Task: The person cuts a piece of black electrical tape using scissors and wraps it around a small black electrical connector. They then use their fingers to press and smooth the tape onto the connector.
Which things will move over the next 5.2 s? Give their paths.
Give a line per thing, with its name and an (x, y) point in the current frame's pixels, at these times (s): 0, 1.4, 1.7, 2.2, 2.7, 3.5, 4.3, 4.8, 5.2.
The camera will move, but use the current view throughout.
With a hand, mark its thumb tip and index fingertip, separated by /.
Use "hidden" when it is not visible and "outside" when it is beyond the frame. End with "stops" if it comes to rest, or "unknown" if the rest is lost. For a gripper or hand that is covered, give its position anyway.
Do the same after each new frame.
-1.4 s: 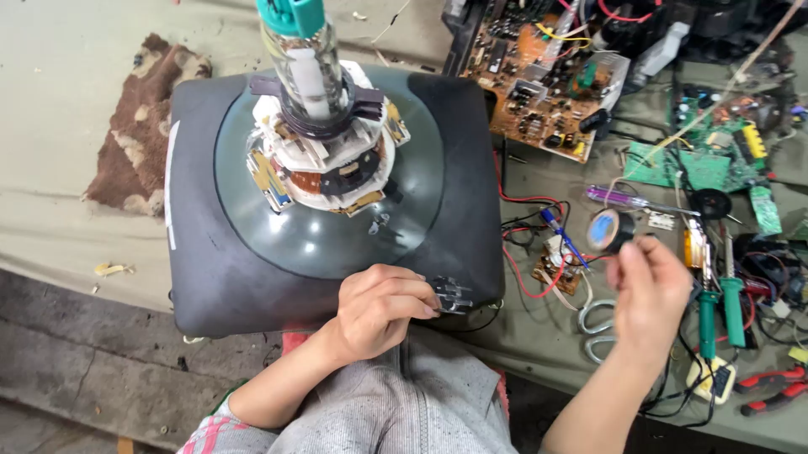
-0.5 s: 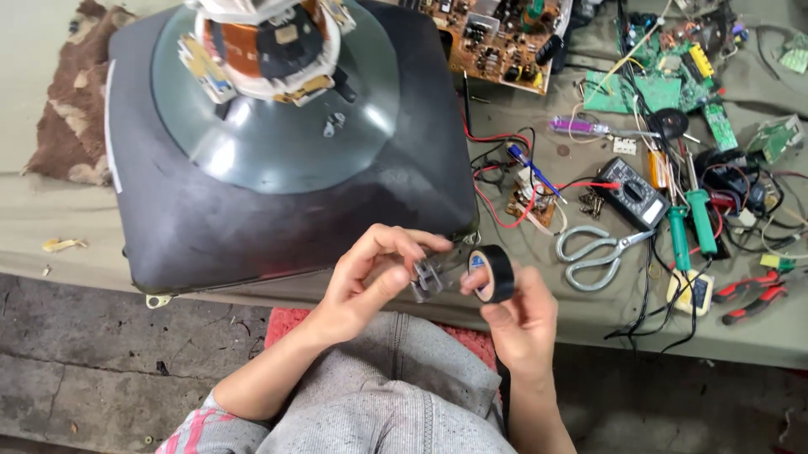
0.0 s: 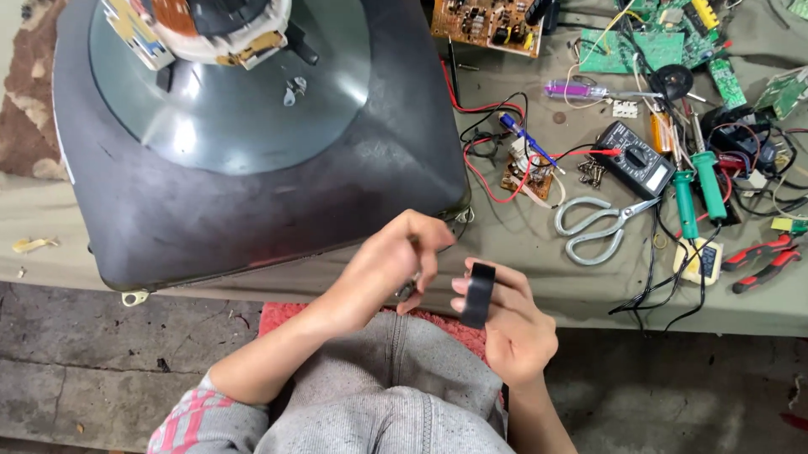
roll of black electrical tape: (478, 295) (423, 293) (424, 287) (433, 305) (435, 257) (438, 254) (438, 247) (433, 238) (446, 260)
small black electrical connector: (408, 286) hidden hidden (373, 292) (388, 279) hidden hidden (398, 266) (406, 284)
left hand: (413, 247)/(443, 245) (395, 316)/(393, 303) (405, 296)/(407, 278) (404, 303)/(423, 289) (431, 289)/(426, 269) (433, 280)/(433, 269) (434, 273)/(437, 263) (436, 269)/(427, 256) (443, 291)/(445, 275)
right hand: (489, 306)/(453, 303) (416, 322)/(425, 314) (422, 326)/(427, 301) (461, 309)/(437, 310) (455, 288)/(465, 283) (477, 275)/(461, 276) (465, 271)/(465, 269) (457, 295)/(462, 302) (470, 273)/(471, 270)

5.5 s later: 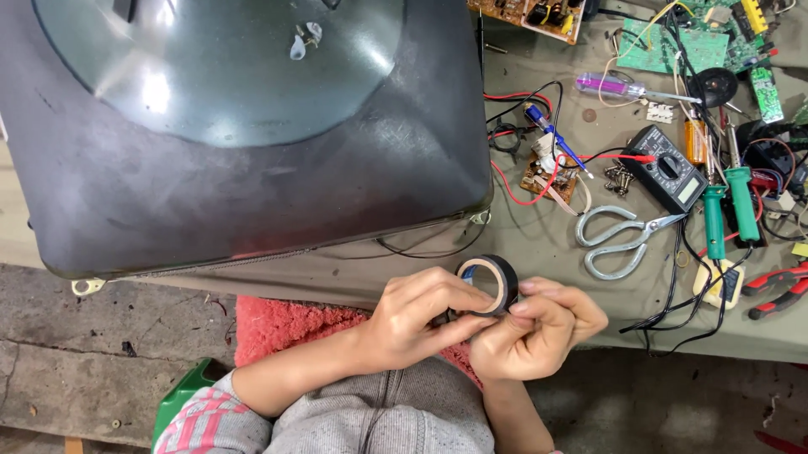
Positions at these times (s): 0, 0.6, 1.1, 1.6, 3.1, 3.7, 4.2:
roll of black electrical tape: (486, 286) (474, 257) (481, 297) (511, 303) (525, 298) (502, 259) (492, 265)
small black electrical connector: (424, 300) (422, 292) (411, 309) (419, 302) (452, 300) (445, 278) (430, 279)
left hand: (487, 324)/(487, 303) (465, 293)/(467, 277) (456, 330)/(469, 316) (466, 330)/(467, 307) (503, 323)/(507, 297) (490, 286)/(493, 251) (480, 293)/(484, 248)
right hand: (540, 308)/(517, 310) (468, 336)/(475, 350) (510, 314)/(533, 237) (539, 322)/(543, 298) (529, 277)/(500, 281) (606, 233)/(637, 245) (594, 252)/(628, 252)

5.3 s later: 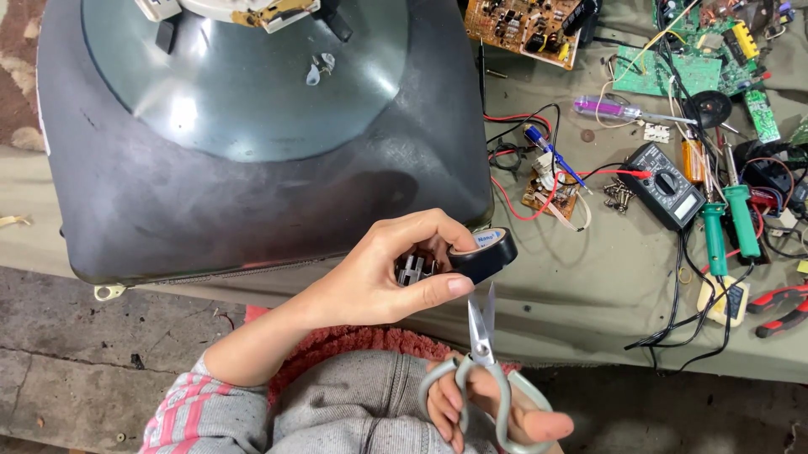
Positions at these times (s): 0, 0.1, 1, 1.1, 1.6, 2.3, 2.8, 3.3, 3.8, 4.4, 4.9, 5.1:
roll of black electrical tape: (482, 253) (482, 253) (466, 277) (460, 279) (460, 283) (491, 302) (538, 287) (625, 238) stops
grey-handled scissors: (484, 376) (481, 376) (479, 372) (474, 371) (477, 373) (576, 283) (636, 281) (587, 239) (551, 265) (524, 280) (497, 286) (495, 285)
small black electrical connector: (415, 267) (414, 267) (404, 285) (397, 284) (398, 288) (446, 308) (467, 298) (438, 274) (425, 287) (397, 276) (396, 295) (400, 298)
small piece of black tape: hidden hidden hidden hidden hidden hidden hidden (492, 267) (483, 281) (487, 295) (462, 297) (465, 295)
left hand: (465, 282)/(469, 257) (463, 282)/(468, 257) (450, 302)/(451, 289) (440, 304)/(445, 292) (439, 305)/(448, 298) (482, 323)/(503, 299) (502, 308)/(524, 263) (484, 275)/(487, 230) (475, 298)/(469, 242) (443, 281)/(451, 265) (439, 305)/(440, 302) (443, 305)/(450, 303)
right hand: (571, 425)/(457, 410) (570, 432)/(452, 415) (553, 409)/(448, 410) (549, 420)/(445, 408) (552, 418)/(448, 410) (523, 315)/(524, 300) (567, 299)/(579, 285) (566, 238)/(599, 234) (500, 274)/(539, 285) (495, 300)/(532, 297) (474, 301)/(516, 296) (474, 300)/(514, 295)

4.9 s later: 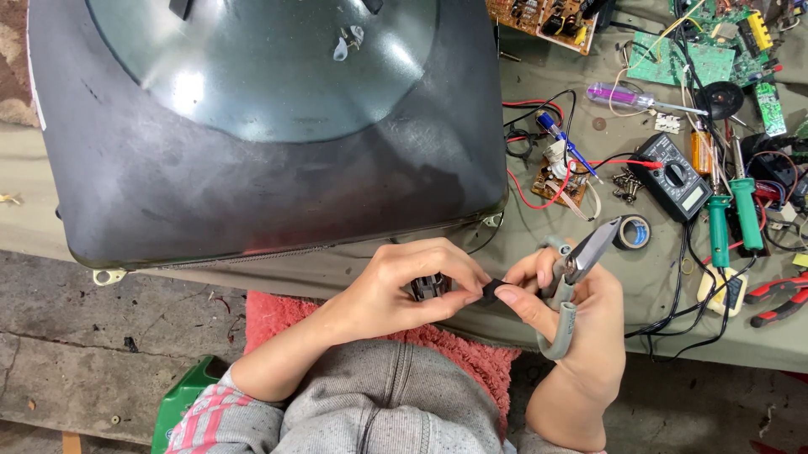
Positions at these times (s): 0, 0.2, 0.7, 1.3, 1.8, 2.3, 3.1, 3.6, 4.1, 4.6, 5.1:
grey-handled scissors: (568, 284) (565, 282) (564, 271) (580, 297) (578, 298) (549, 330) (496, 345) (500, 337) (499, 333) stops
small black electrical connector: (429, 286) (431, 290) (431, 288) (437, 275) (442, 267) (445, 251) (447, 266) (445, 265) (446, 264) (441, 262) (439, 261)
small piece of black tape: (492, 289) (495, 287) (489, 302) (505, 278) (511, 270) (523, 251) (531, 267) (527, 263) (528, 260) (522, 257) (519, 258)
left hand: (474, 298)/(476, 295) (476, 297)/(485, 296) (475, 305)/(486, 279) (495, 283)/(475, 243) (504, 273)/(486, 232) (512, 253)/(492, 205) (520, 266)/(495, 209) (519, 264)/(497, 201) (518, 262)/(493, 204) (511, 259)/(485, 206) (511, 259)/(484, 207)
right hand: (500, 293)/(544, 288) (501, 291)/(542, 286) (500, 301)/(542, 274) (505, 294)/(548, 301) (509, 292)/(545, 299) (568, 392)/(503, 323) (495, 385)/(460, 336) (498, 383)/(468, 338) (497, 376)/(470, 338) (493, 374)/(469, 340) (494, 370)/(475, 343)

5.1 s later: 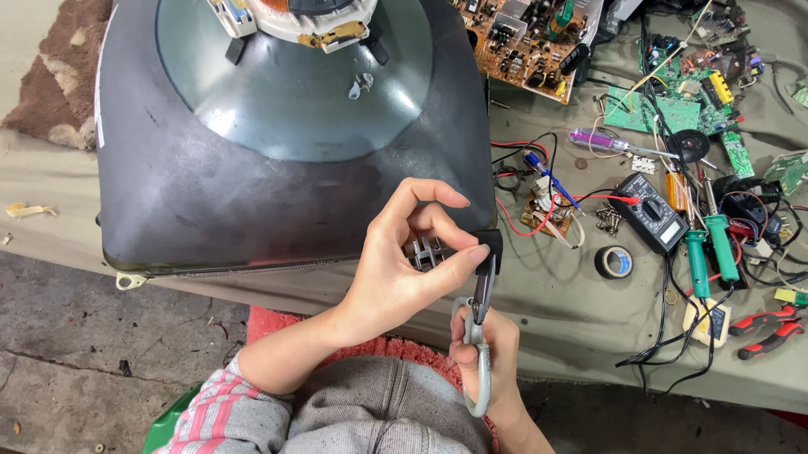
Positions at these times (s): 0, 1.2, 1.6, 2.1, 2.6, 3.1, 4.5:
small piece of black tape: (489, 250) (486, 244) (487, 251) (492, 258) (491, 257) (490, 256) (485, 268)
left hand: (482, 251)/(460, 208) (478, 250)/(455, 209) (482, 255)/(459, 214) (482, 261)/(460, 219) (482, 261)/(463, 220) (484, 263)/(460, 221) (477, 259)/(468, 263)
right hand: (472, 355)/(460, 344) (459, 353)/(459, 342) (472, 365)/(452, 336) (471, 358)/(453, 329) (472, 359)/(460, 339) stops

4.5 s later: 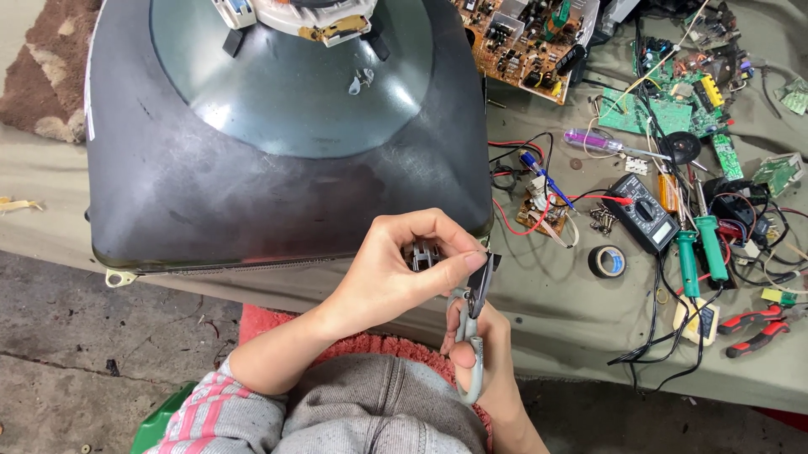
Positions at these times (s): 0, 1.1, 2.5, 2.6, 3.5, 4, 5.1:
grey-handled scissors: (471, 330) (460, 355) (457, 367) (458, 367) (457, 364) (453, 368) (468, 354)
small black electrical connector: (422, 256) (417, 259) (393, 265) stops
small piece of black tape: (487, 266) (453, 294) (452, 308) (450, 305) (448, 304) (446, 299) (464, 282)
left hand: (480, 257)/(471, 261) (443, 289)/(494, 227) (437, 279)/(465, 220) (440, 293)/(464, 214) (447, 287)/(456, 214) (437, 285)/(462, 221) (454, 290)/(437, 288)
right hand: (471, 361)/(456, 336) (470, 391)/(444, 373) (492, 401)/(441, 394) (492, 400)/(443, 396) (486, 398)/(441, 394) (498, 396)/(439, 395) (508, 386)/(449, 385)

